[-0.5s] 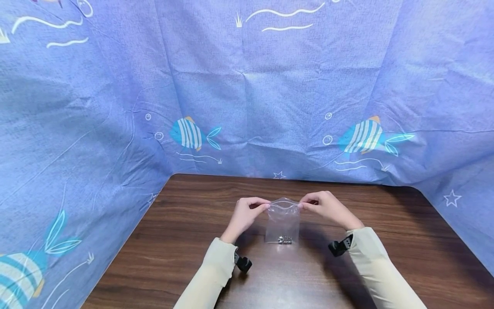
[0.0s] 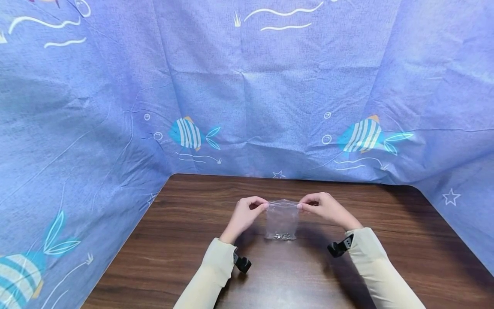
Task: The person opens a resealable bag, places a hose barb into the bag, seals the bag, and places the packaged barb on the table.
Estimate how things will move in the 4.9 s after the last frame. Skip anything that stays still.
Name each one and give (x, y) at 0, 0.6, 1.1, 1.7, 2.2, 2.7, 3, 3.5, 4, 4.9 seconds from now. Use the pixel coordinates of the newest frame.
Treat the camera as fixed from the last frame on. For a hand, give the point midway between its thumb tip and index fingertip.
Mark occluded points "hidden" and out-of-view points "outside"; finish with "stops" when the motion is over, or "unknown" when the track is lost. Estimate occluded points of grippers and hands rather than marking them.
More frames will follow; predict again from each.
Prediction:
clear resealable bag containing metal hose barb: (282, 220) (282, 220) (282, 221) (281, 223) (281, 223) (282, 224) (282, 224) (282, 226) (282, 226) (287, 235)
left hand: (269, 206) (269, 207) (270, 209) (272, 208) (273, 209) (276, 211) (276, 211) (281, 212) (280, 213) (277, 221)
right hand: (300, 209) (297, 211) (296, 210) (292, 212) (294, 212) (291, 213) (290, 214) (286, 213) (288, 214) (299, 223)

